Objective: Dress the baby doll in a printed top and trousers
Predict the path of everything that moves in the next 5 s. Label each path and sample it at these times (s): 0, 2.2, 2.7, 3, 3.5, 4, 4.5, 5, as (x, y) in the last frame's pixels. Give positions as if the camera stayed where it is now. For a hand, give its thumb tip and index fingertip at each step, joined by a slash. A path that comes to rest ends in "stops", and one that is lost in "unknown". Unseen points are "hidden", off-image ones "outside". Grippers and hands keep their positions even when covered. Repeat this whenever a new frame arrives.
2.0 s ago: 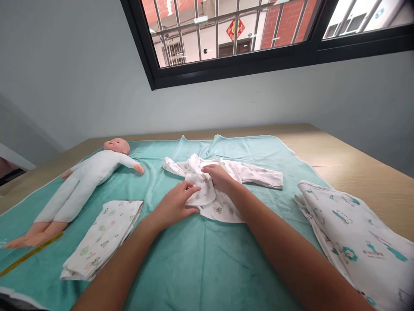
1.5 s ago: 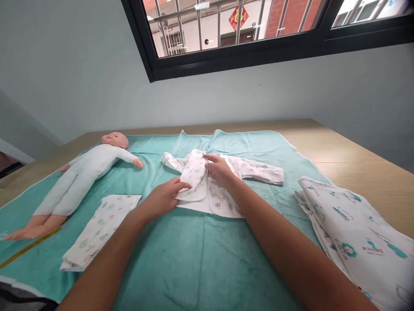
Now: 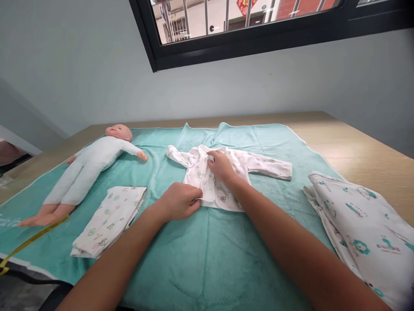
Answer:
left hand: (196, 200)/(194, 205) (176, 155)/(178, 148) (207, 145)/(203, 146) (208, 144)/(205, 142) (211, 163)/(212, 156) (241, 190)/(243, 175) (240, 191)/(241, 177) (239, 189)/(238, 175)
right hand: (211, 161)/(205, 154) (203, 164)/(201, 169) (202, 166)/(199, 172) (201, 166)/(197, 170) (239, 137)/(232, 140) (247, 144)/(244, 149) (268, 153)/(271, 158) (275, 156)/(280, 160)

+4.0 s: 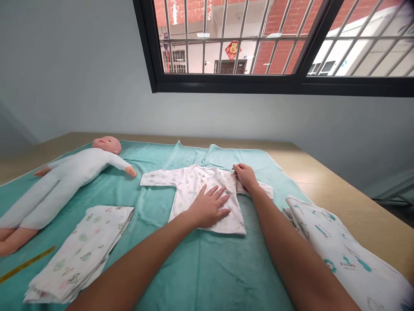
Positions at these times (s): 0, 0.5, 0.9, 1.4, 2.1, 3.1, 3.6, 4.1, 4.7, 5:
left hand: (230, 213)/(231, 197) (229, 214)/(229, 199) (228, 212)/(227, 198) (249, 253)/(252, 227) (253, 261)/(256, 232) (252, 262)/(256, 234) (250, 258)/(252, 242) (237, 219)/(240, 220) (226, 211)/(226, 195) (229, 214)/(229, 198)
right hand: (234, 168)/(231, 172) (252, 178)/(254, 182) (258, 180)/(262, 184) (269, 188)/(270, 188) (266, 187)/(271, 188) (255, 163)/(258, 166) (200, 194)/(193, 192) (226, 185)/(224, 188) (218, 173)/(219, 176) (228, 170)/(227, 173)

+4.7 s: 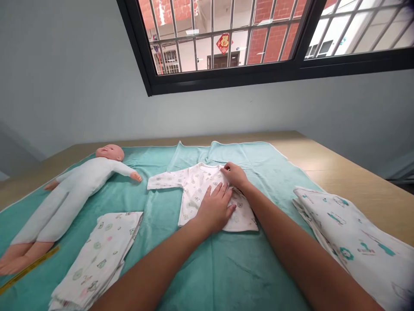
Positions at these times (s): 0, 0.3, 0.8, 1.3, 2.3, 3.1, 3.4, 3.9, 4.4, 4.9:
left hand: (235, 205)/(233, 189) (238, 208)/(236, 192) (235, 206)/(234, 194) (225, 194)/(220, 182) (221, 196)/(222, 198) (230, 190)/(233, 191) (234, 197)/(234, 201) (232, 195)/(231, 198) (159, 179)/(150, 179) (160, 176)/(158, 170)
right hand: (223, 168)/(224, 171) (233, 164)/(232, 167) (220, 169)/(220, 171) (217, 171)/(215, 167) (227, 172)/(224, 165) (229, 172)/(224, 168) (228, 172)/(225, 165) (215, 177)/(218, 167) stops

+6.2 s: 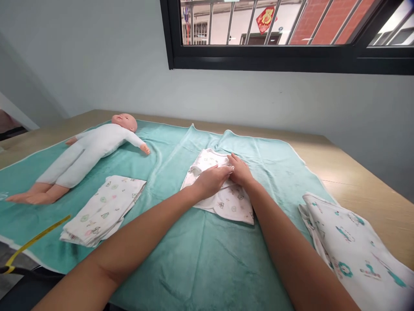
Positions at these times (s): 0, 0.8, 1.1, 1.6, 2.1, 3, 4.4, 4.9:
left hand: (229, 175)/(235, 171) (209, 164)/(210, 157) (210, 168)/(211, 159) (210, 165)/(211, 155) (206, 156)/(206, 152) (208, 146)/(206, 150) (208, 146)/(207, 149) (205, 153)/(205, 155)
right hand: (226, 169)/(227, 157) (221, 164)/(222, 166) (225, 168)/(229, 169) (231, 171)/(234, 172) (237, 159)/(237, 157) (229, 160)/(230, 160) (233, 159)/(234, 156) (234, 163)/(238, 163)

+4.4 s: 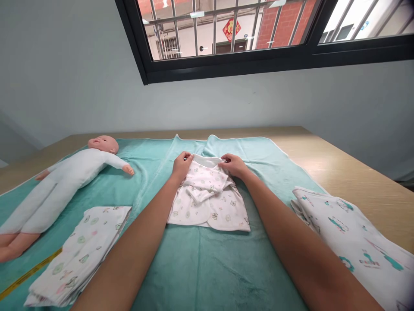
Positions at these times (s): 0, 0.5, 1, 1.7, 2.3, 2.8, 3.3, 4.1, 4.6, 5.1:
white printed baby top: (208, 194) (208, 198) (206, 206) (206, 204) (206, 205) (206, 204) (206, 205) (204, 205) (207, 201) (203, 204)
left hand: (193, 155)/(193, 159) (190, 164)/(190, 167) (181, 209)/(186, 208) (176, 218)/(182, 219) (175, 223)/(177, 229) (182, 222)/(179, 226) (183, 214)/(189, 212) (185, 207)/(188, 187) (187, 213)/(187, 188) (186, 213)/(186, 190)
right hand: (220, 164)/(221, 161) (221, 169)/(225, 169) (228, 208)/(218, 208) (229, 220)/(223, 226) (232, 221)/(223, 227) (231, 226)/(224, 230) (218, 225)/(228, 230) (207, 208)/(211, 213) (185, 207)/(186, 187) (216, 205)/(222, 184)

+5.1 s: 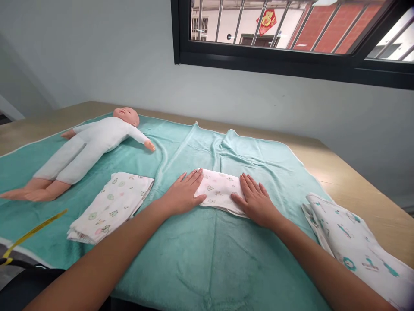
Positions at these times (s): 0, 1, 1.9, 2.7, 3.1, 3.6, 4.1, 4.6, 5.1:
white printed baby top: (220, 191) (227, 194) (224, 192) (196, 192) (117, 189) (124, 195) (115, 201) stops
left hand: (204, 195)/(205, 175) (223, 193)/(226, 178) (207, 176)/(201, 171) (159, 172)/(156, 168) (45, 198)/(44, 202) (75, 205)/(77, 193) (127, 206)/(130, 186) (134, 227)/(140, 203) (149, 198)/(153, 182)
right hand: (232, 194)/(239, 176) (240, 207)/(245, 185) (247, 183)/(246, 181) (218, 167)/(215, 171) (118, 157)/(125, 159) (126, 161)/(128, 160) (104, 182)/(94, 180) (118, 179)/(120, 171) (229, 225)/(220, 208)

